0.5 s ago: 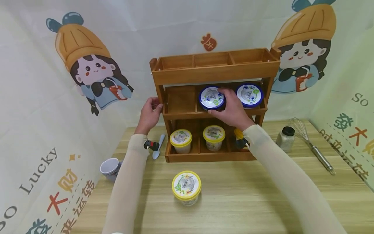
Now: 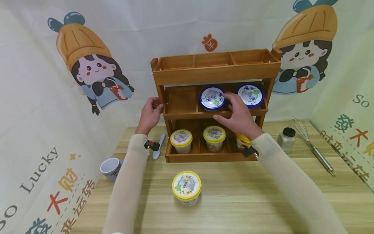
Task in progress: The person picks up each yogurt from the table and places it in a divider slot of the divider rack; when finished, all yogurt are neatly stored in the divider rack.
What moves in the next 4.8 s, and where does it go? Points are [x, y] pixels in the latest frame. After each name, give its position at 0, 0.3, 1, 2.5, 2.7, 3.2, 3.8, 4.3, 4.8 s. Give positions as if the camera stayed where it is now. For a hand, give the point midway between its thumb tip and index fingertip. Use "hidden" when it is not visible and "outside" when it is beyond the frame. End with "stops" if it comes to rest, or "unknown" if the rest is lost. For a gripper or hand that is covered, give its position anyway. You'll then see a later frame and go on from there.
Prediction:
yellow-lidded yogurt cup: [186, 187] [186, 187] [186, 187] [186, 188] [186, 188] [187, 186] [187, 170] [185, 147] [181, 121]
right hand: [212, 107] [214, 113] [208, 136] [185, 181] [185, 180] [186, 178] [187, 164] [184, 144] [181, 120]

